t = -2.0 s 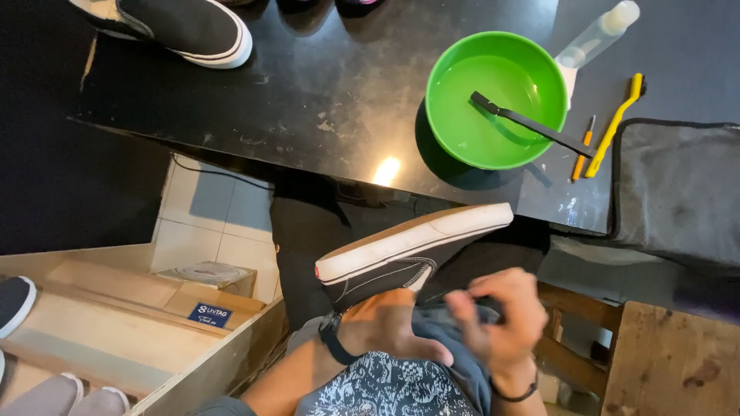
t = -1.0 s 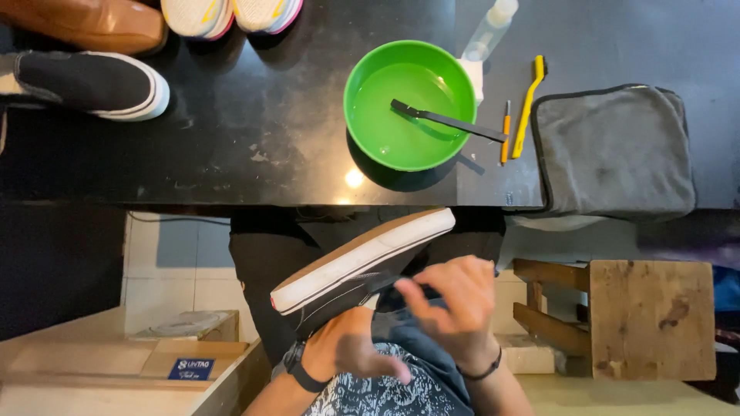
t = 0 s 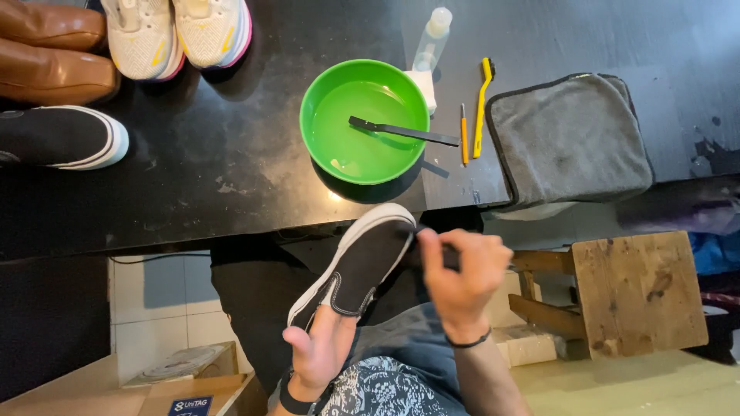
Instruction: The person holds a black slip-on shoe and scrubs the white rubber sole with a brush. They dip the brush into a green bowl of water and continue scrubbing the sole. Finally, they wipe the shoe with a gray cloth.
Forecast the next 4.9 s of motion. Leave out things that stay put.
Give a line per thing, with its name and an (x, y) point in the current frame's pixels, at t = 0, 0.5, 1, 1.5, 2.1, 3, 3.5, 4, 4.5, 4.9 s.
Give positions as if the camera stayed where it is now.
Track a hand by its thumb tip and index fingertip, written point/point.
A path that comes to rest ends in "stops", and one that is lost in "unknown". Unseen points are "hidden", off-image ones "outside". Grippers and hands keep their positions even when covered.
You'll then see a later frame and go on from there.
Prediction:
black slip-on shoe with white sole: (356, 266) (363, 256) (360, 257) (352, 262) (348, 265) (339, 268) (351, 263) (363, 254) (352, 251) (338, 250)
black brush with black bristles: (449, 245) (397, 270) (444, 245) (435, 245) (440, 243) (432, 253) (445, 242) (400, 284) (394, 296) (408, 283)
left hand: (289, 328)/(368, 263) (285, 302)/(364, 247) (290, 307)/(362, 252) (296, 320)/(363, 258) (314, 332)/(360, 260) (318, 344)/(356, 258) (283, 327)/(364, 258) (266, 299)/(364, 241) (254, 299)/(347, 239) (233, 305)/(328, 239)
right hand: (423, 229)/(440, 240) (374, 259)/(393, 264) (417, 223)/(435, 235) (411, 224)/(425, 238) (406, 234)/(424, 242) (404, 234)/(418, 245) (425, 228)/(442, 238) (369, 268)/(390, 283) (366, 279)/(382, 295) (379, 267)/(394, 274)

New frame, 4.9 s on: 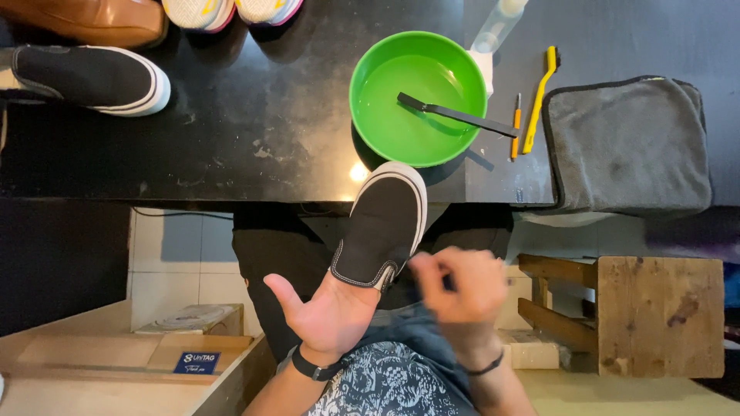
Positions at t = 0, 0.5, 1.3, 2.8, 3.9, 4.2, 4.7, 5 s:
black slip-on shoe with white sole: (379, 231) (381, 230) (371, 231) (376, 232) (408, 247) (397, 248) (380, 253) (378, 251)
black brush with black bristles: (445, 275) (414, 289) (451, 280) (454, 279) (509, 239) (515, 236) (445, 274) (449, 270)
left hand: (268, 272)/(369, 218) (273, 274)/(369, 223) (275, 296)/(359, 226) (264, 277)/(365, 221) (342, 305)/(414, 244) (376, 324)/(402, 247) (426, 347)/(379, 310) (435, 348)/(385, 319)
right hand: (416, 254)/(431, 264) (382, 278)/(404, 284) (420, 258)/(434, 273) (416, 262)/(438, 268) (488, 220)/(506, 233) (491, 217)/(511, 229) (421, 265)/(438, 271) (423, 257)/(438, 267)

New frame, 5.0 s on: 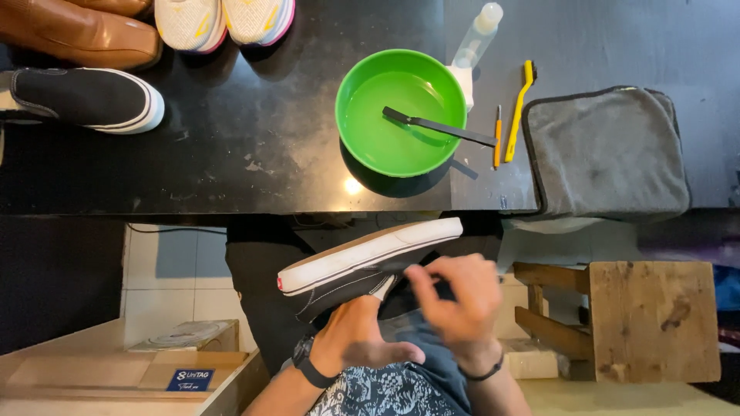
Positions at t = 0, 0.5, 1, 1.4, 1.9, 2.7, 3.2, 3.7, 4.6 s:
black slip-on shoe with white sole: (368, 261) (364, 266) (356, 266) (335, 258) (378, 259) (378, 274) (393, 282) (395, 281) (398, 291)
black brush with black bristles: (435, 277) (430, 275) (456, 265) (505, 266) (440, 273) (405, 297) (483, 254) (491, 265) (468, 263)
left hand: (423, 355)/(375, 328) (425, 360)/(399, 279) (417, 362)/(393, 282) (388, 349)/(343, 316) (375, 294)/(345, 313) (359, 348)/(397, 273) (353, 356)/(410, 292) (355, 382)/(384, 315) (366, 395)/(363, 327)
right hand: (410, 266)/(425, 275) (408, 270)/(423, 276) (437, 260)/(452, 263) (484, 259)/(497, 265) (415, 292)/(428, 267) (397, 298)/(426, 303) (463, 245)/(479, 260) (461, 241)/(484, 252) (450, 255)/(473, 263)

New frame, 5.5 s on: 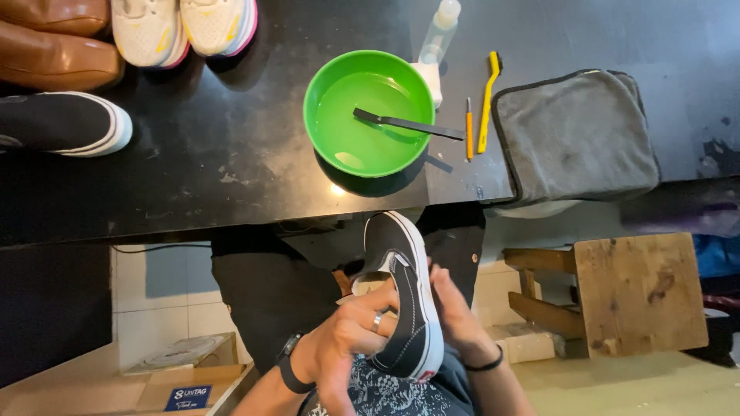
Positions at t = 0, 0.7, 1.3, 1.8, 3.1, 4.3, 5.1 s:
black slip-on shoe with white sole: (402, 295) (385, 291) (381, 289) (395, 291) (377, 271) (313, 225) (340, 195)
black brush with black bristles: hidden (417, 295) (446, 284) (437, 308) (488, 193) (386, 117) (386, 117)
black brush with pale bristles: (408, 124) (408, 124) (408, 124) (408, 124) (408, 124) (408, 124) (393, 101)
left hand: (349, 415)/(373, 358) (345, 300)/(404, 284) (325, 307)/(394, 293) (320, 335)/(410, 296) (315, 393)/(307, 338) (257, 250)/(307, 232) (327, 267)/(307, 215)
right hand: (443, 271)/(423, 289) (400, 302)/(413, 304) (442, 266)/(471, 279) (404, 310)/(432, 301) (469, 184)/(482, 187) (405, 135)/(434, 111) (393, 101)/(410, 89)

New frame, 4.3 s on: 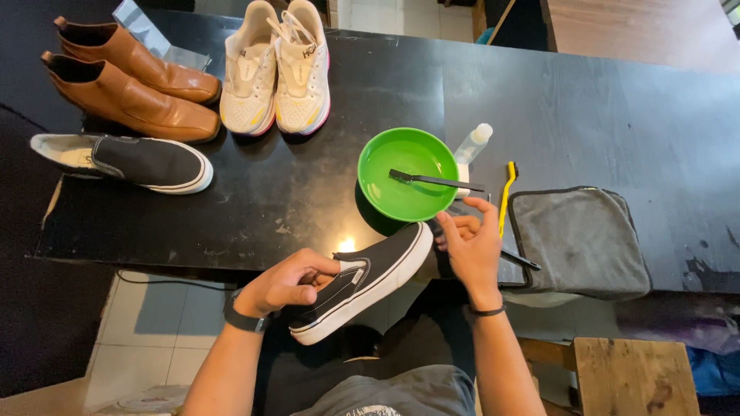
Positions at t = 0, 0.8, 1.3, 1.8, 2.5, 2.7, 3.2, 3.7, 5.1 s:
black slip-on shoe with white sole: (364, 281) (382, 258) (397, 257) (395, 258) (394, 260) (396, 258) (399, 256) (403, 260) (406, 277)
black brush with pale bristles: (436, 180) (433, 187) (465, 179) (462, 210) (468, 206) (471, 202) (474, 201) (495, 210) (489, 285)
left hand: (321, 295)/(353, 286) (365, 321)/(349, 271) (376, 297)/(374, 257) (384, 287)/(378, 238) (376, 287)/(367, 249) (377, 287)/(370, 247) (386, 283)/(377, 237) (381, 291)/(375, 250) (383, 304)/(369, 267)
right hand: (441, 216)/(466, 202) (432, 187)/(447, 181) (468, 183)/(472, 185) (461, 211)/(466, 212) (469, 211)/(467, 201) (474, 208)/(471, 200) (488, 201)/(476, 194) (502, 216)/(491, 209) (440, 309)/(472, 257)

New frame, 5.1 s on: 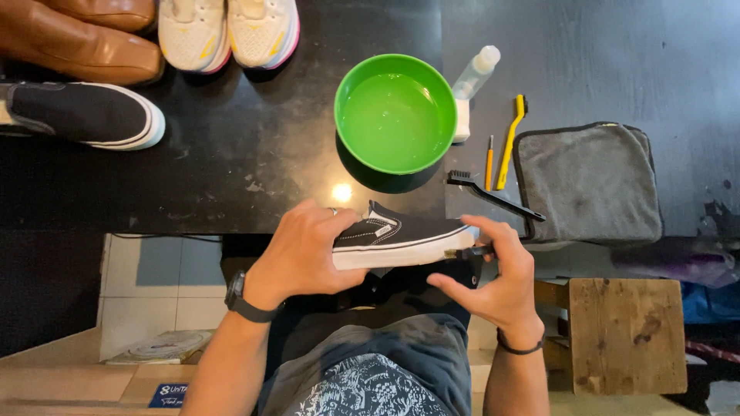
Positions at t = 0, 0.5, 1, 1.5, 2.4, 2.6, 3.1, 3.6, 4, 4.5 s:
black slip-on shoe with white sole: (393, 240) (397, 230) (404, 260) (309, 261) (421, 225) (438, 214) (444, 200) stops
black brush with pale bristles: (486, 251) (485, 222) (466, 231) (436, 259) (499, 290) (510, 287) (514, 245) (505, 222) (501, 218) (479, 223)
left hand: (367, 270)/(351, 231) (362, 247)/(339, 251) (397, 306)/(397, 286) (304, 288)/(322, 255) (409, 226)/(420, 224) (431, 218)/(440, 214) (430, 205)/(450, 200) (430, 202)/(449, 198) (431, 202)/(446, 205) (434, 205)/(446, 211)
right hand: (431, 273)/(468, 216) (462, 226)/(463, 197) (442, 237)/(438, 205) (409, 286)/(430, 237) (475, 275)/(500, 273) (492, 267)/(514, 273) (491, 230)/(517, 240) (481, 197)/(518, 222) (479, 190)/(510, 216) (458, 203)/(484, 228)

